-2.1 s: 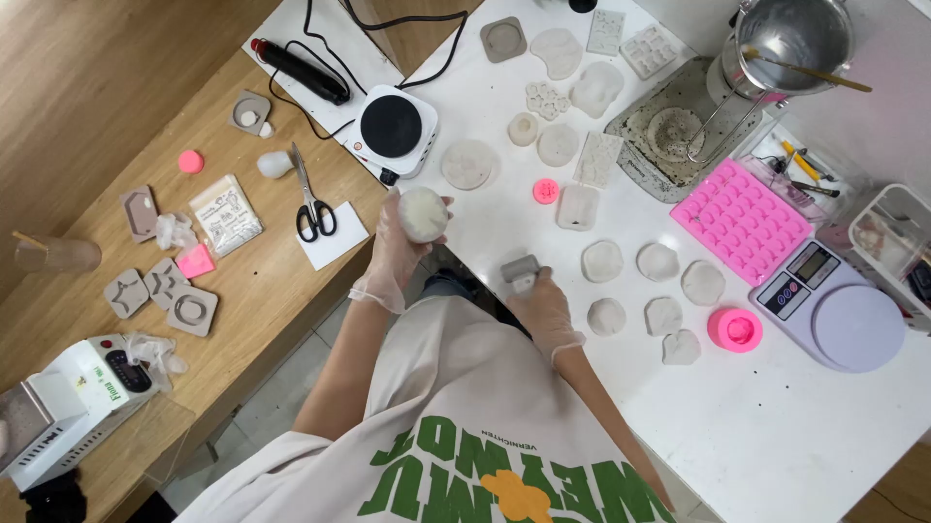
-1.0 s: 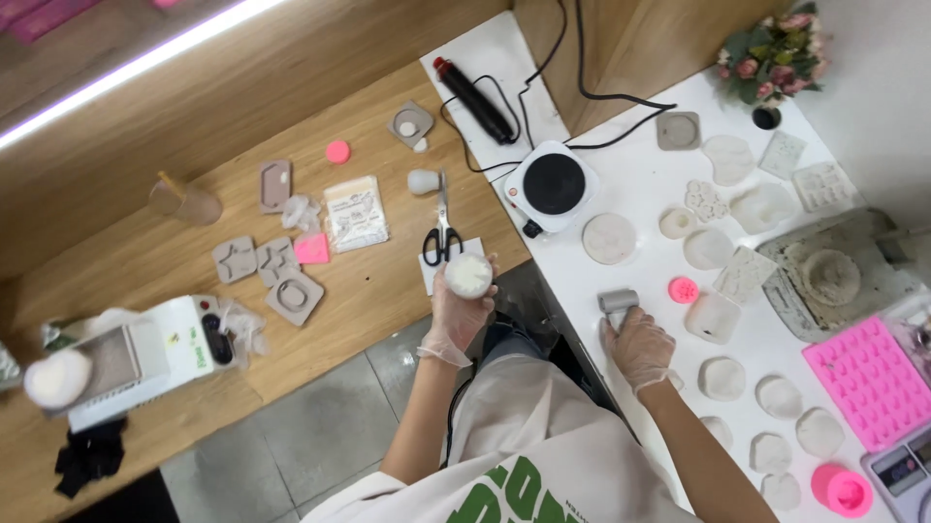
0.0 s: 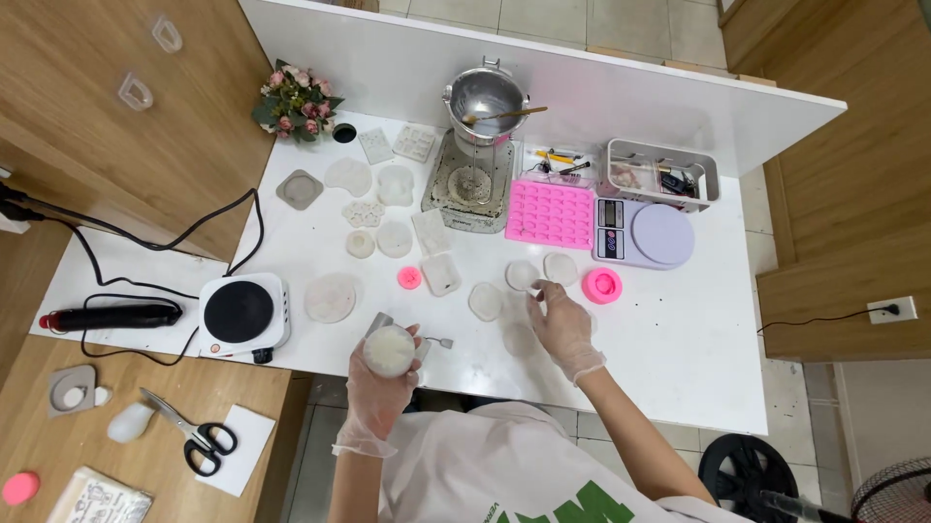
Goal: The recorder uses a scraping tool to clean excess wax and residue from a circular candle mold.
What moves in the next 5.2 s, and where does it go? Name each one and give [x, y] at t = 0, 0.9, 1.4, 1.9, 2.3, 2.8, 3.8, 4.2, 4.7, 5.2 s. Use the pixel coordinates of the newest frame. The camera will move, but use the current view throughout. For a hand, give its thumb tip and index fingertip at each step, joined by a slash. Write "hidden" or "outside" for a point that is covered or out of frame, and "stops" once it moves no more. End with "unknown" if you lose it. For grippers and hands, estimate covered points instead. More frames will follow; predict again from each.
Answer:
round translucent candle mold with white wax: [388, 350] [366, 353] [365, 370] [375, 339] [388, 321] [453, 213] [442, 140] [465, 116] [479, 120] [478, 125]
yellow-handled scraping tool with white tips: [554, 155] [554, 155] [554, 155] [560, 157] [639, 113] [689, 165] [543, 219] [544, 159] [537, 132] [538, 141]
left hand: [372, 338]/[395, 326] [386, 351]/[370, 336] [341, 353]/[388, 347] [348, 322]/[388, 318] [358, 303]/[395, 296] [424, 179]/[472, 173] [386, 120]/[447, 99] [419, 91]/[459, 81] [444, 100]/[475, 93] [446, 101]/[470, 103]
right hand: [531, 300]/[539, 286] [607, 150]/[607, 151] [573, 184]/[574, 168] [573, 167]/[569, 162] [630, 124]/[636, 120] [699, 142]/[695, 153] [527, 200]/[540, 195] [523, 155]/[533, 153] [520, 143]/[525, 139] [520, 151]/[524, 148]

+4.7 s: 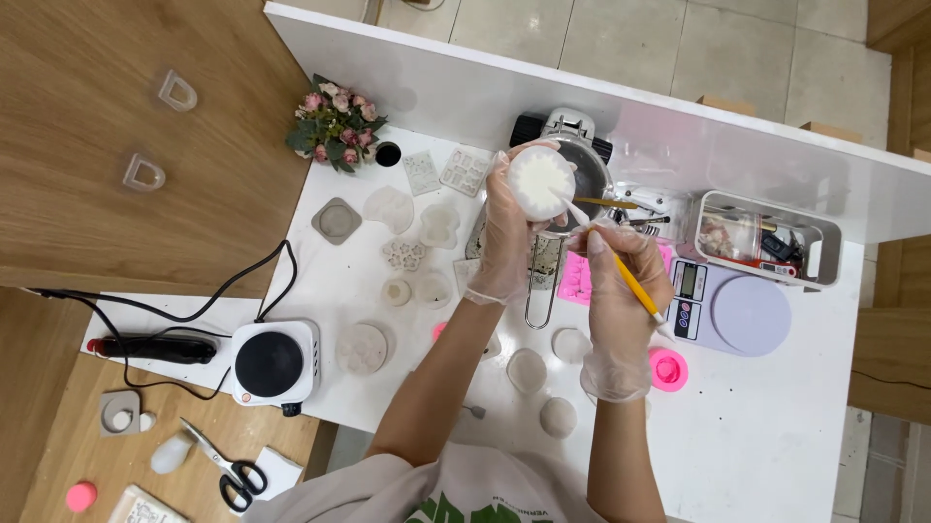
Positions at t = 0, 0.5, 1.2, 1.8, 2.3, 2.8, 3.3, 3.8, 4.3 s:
round translucent candle mold with white wax: [541, 182] [539, 194] [544, 200] [550, 196] stops
yellow-handled scraping tool with white tips: [623, 270] [627, 284] [637, 299] [647, 307] [624, 304] [619, 305] stops
left hand: [498, 153]/[542, 140] [499, 164]/[533, 155] [504, 177]/[550, 164] [536, 184]/[557, 161] [526, 178]/[562, 166] [539, 185]/[563, 166] [532, 180]/[562, 165] [519, 173]/[562, 167] [523, 177]/[560, 166]
right hand: [594, 239]/[601, 236] [591, 247]/[598, 245] [596, 244]/[605, 244] [610, 244]/[618, 242] [584, 250]/[592, 246] stops

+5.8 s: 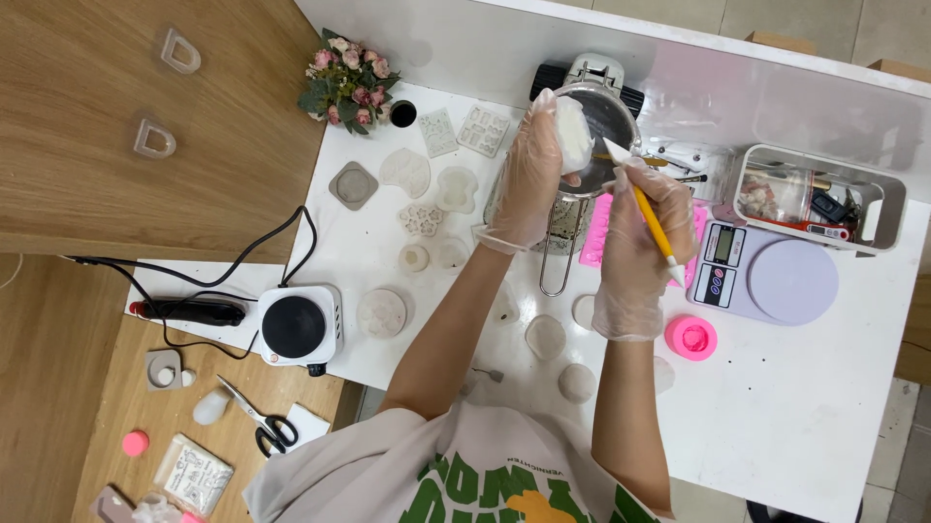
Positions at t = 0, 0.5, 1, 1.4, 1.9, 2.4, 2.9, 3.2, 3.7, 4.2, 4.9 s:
round translucent candle mold with white wax: [572, 134] [568, 134] [565, 133] [563, 134] [559, 134] [565, 167] [559, 179] [566, 181] [570, 173] [580, 154] [586, 148]
yellow-handled scraping tool with white tips: [647, 215] [621, 216] [622, 217] [622, 224] [689, 249] [686, 285] [682, 303] [686, 291] [669, 261] [671, 229] [688, 225]
left hand: [565, 143]/[555, 97] [549, 119]/[557, 99] [525, 99]/[562, 113] [525, 101]/[560, 116] [526, 108]/[557, 79] [566, 203]/[559, 112] [568, 227]/[553, 126] [600, 235]/[548, 116] [595, 225]/[562, 119] [602, 207]/[582, 104] [605, 197]/[584, 97]
right hand: [619, 179]/[628, 176] [597, 182]/[610, 179] [600, 181]/[616, 178] [600, 186]/[616, 185] [662, 203]/[673, 203] [644, 238]/[669, 241] [638, 243]/[658, 251] [643, 236]/[661, 241] [622, 210]/[644, 210] [622, 183]/[642, 181] [641, 179]/[659, 182]

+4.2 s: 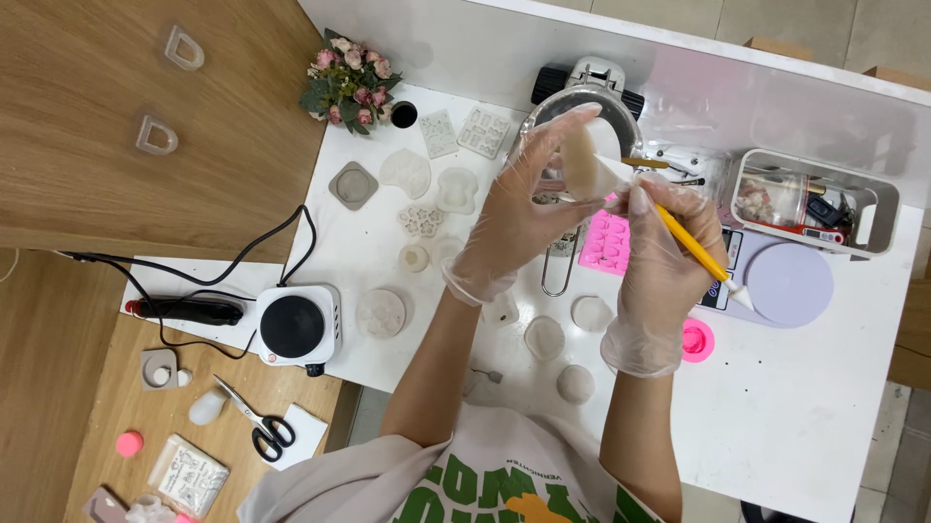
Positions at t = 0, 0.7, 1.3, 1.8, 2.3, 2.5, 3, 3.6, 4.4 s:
round translucent candle mold with white wax: [591, 158] [596, 152] [594, 154] [593, 154] [589, 153] [590, 154] [588, 152] [580, 155] [567, 138]
yellow-handled scraping tool with white tips: [679, 234] [696, 230] [689, 220] [687, 215] [685, 214] [684, 213] [680, 203] [686, 211] [704, 222]
left hand: [610, 211]/[594, 109] [613, 201]/[595, 102] [609, 204]/[595, 107] [606, 199]/[595, 103] [601, 196]/[593, 103] [600, 196]/[593, 105] [597, 197]/[591, 103] [584, 200]/[588, 105] [562, 161]/[559, 89]
right hand: [631, 187]/[650, 186] [650, 183]/[668, 187] [639, 176]/[657, 180] [640, 170]/[655, 174] [640, 167]/[657, 169] [643, 167]/[657, 169] [640, 159]/[651, 168] [649, 159]/[664, 170] [675, 176]/[690, 181]

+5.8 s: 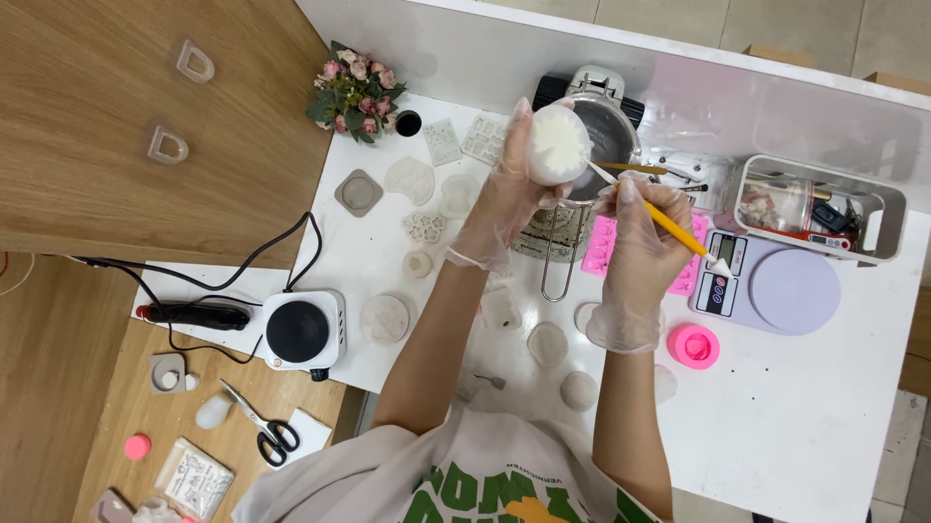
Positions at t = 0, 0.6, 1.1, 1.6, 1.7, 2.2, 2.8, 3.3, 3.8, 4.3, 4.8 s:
yellow-handled scraping tool with white tips: [663, 221] [671, 210] [666, 211] [655, 228] stops
left hand: [524, 106]/[560, 99] [530, 104]/[573, 121] [530, 103]/[570, 120] [515, 100]/[572, 113] [518, 101]/[571, 115] [519, 102]/[560, 112] [517, 107]/[569, 123] [508, 103]/[567, 111] [519, 103]/[566, 122] stops

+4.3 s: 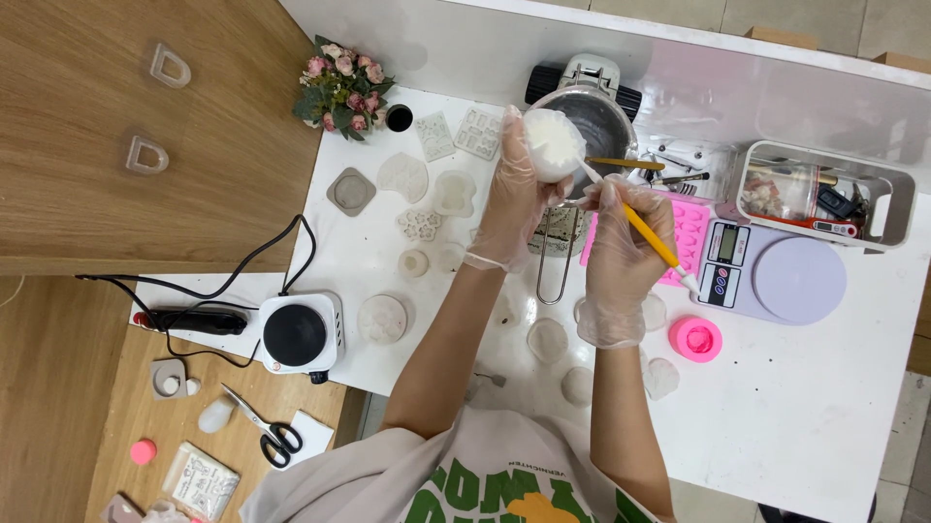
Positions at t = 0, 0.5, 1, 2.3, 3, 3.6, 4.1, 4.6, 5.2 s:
left hand: [510, 113]/[559, 132] [507, 114]/[560, 130] [501, 112]/[552, 120] [505, 110]/[549, 122] [508, 109]/[549, 99] [506, 109]/[552, 100] [508, 96]/[560, 102] [508, 96]/[552, 101] [516, 115]/[563, 113]
right hand: [605, 184]/[617, 190] [612, 188]/[623, 196] [611, 181]/[621, 190] [629, 183]/[635, 193] [611, 193]/[622, 201] [616, 176]/[625, 184] [617, 187]/[626, 196] [619, 174]/[625, 184] [620, 178]/[627, 187]

